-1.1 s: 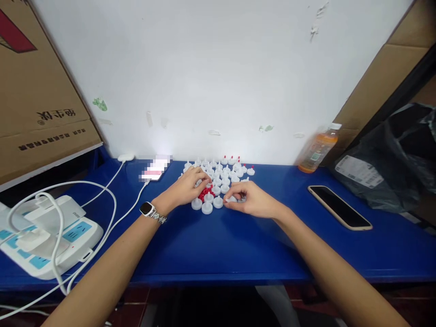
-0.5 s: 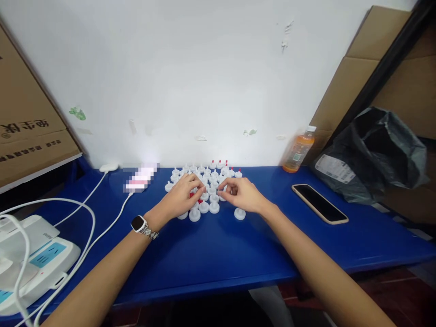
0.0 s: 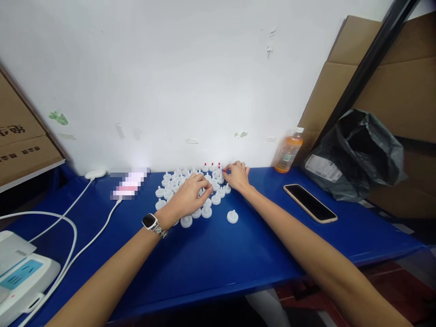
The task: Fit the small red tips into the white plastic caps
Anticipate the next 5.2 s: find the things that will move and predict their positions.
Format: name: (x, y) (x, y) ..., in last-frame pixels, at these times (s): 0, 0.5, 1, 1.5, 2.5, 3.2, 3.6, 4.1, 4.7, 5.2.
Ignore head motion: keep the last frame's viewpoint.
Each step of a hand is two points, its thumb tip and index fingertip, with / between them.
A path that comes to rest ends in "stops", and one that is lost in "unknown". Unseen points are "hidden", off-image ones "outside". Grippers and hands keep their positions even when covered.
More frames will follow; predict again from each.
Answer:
left hand: (213, 189)/(211, 195) (197, 189)/(195, 193) (179, 190)/(177, 195) (198, 191)/(197, 196) (194, 182)/(193, 182) (187, 196)/(189, 198) (195, 197)/(194, 201) (205, 198)/(207, 194) (212, 189)/(211, 186) (204, 182)/(202, 184)
right hand: (224, 173)/(224, 173) (196, 194)/(196, 182) (210, 185)/(210, 184) (218, 206)/(214, 205) (202, 180)/(199, 182) (203, 196)/(202, 194) (214, 216)/(214, 217) (208, 205)/(208, 190) (231, 175)/(234, 170) (227, 175)/(231, 165)

